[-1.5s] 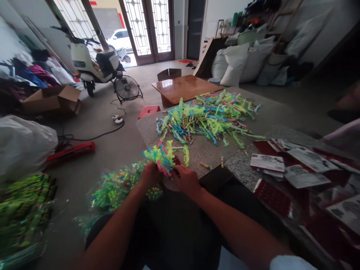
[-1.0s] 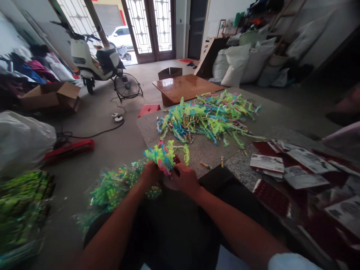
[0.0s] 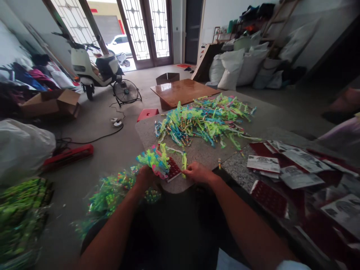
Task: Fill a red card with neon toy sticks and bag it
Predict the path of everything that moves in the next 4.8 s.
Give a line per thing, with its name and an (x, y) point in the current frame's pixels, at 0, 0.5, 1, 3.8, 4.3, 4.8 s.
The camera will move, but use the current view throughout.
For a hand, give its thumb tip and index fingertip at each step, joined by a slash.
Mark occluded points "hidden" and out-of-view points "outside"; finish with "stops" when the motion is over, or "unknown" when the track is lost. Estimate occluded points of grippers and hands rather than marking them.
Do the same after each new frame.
neon yellow-green toy stick: (184, 164) (182, 160) (188, 150) (167, 157) stops
right hand: (183, 172)/(188, 179) (186, 152)/(183, 153) (200, 156)/(198, 156) (173, 177)/(173, 175) (171, 177)/(172, 174) (169, 178)/(172, 176)

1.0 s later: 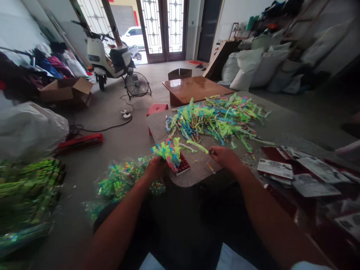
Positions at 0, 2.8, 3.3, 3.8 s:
neon yellow-green toy stick: (198, 147) (178, 152) stops
right hand: (210, 154)/(208, 153) (181, 171)/(182, 169) (180, 171)/(181, 168) (178, 171)/(180, 170)

